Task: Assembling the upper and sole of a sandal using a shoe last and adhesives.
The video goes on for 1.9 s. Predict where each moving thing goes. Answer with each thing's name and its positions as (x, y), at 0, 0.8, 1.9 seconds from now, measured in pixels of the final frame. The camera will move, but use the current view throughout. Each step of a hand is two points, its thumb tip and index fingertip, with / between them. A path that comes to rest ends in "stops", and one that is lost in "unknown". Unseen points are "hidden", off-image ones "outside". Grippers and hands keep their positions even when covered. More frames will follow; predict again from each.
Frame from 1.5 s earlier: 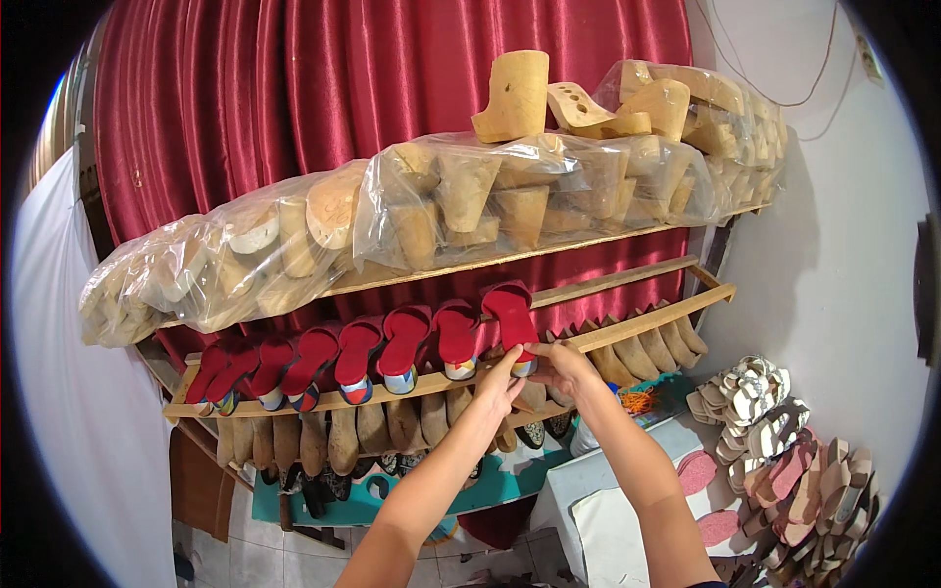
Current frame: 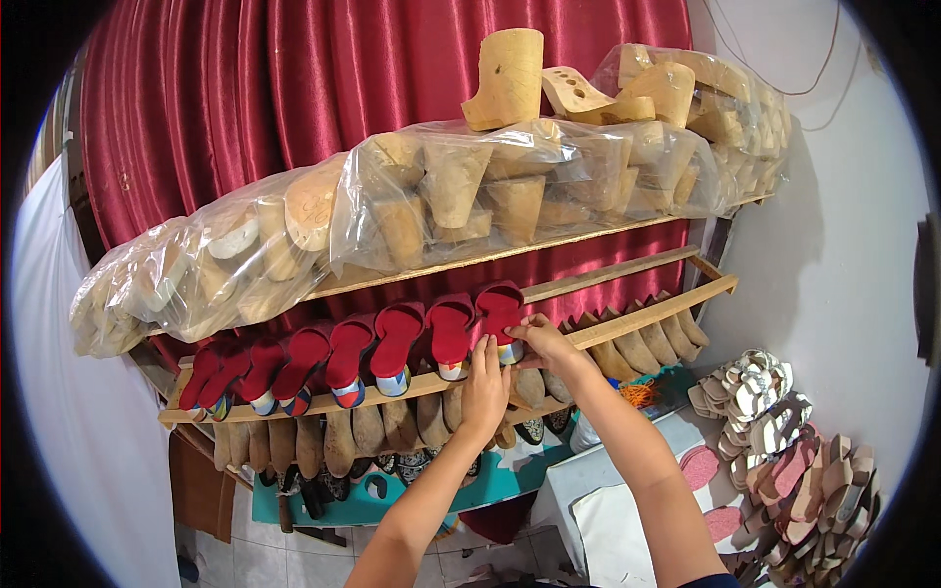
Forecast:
right hand: (505, 327)/(519, 325) (507, 339)/(524, 326) (530, 366)/(520, 338)

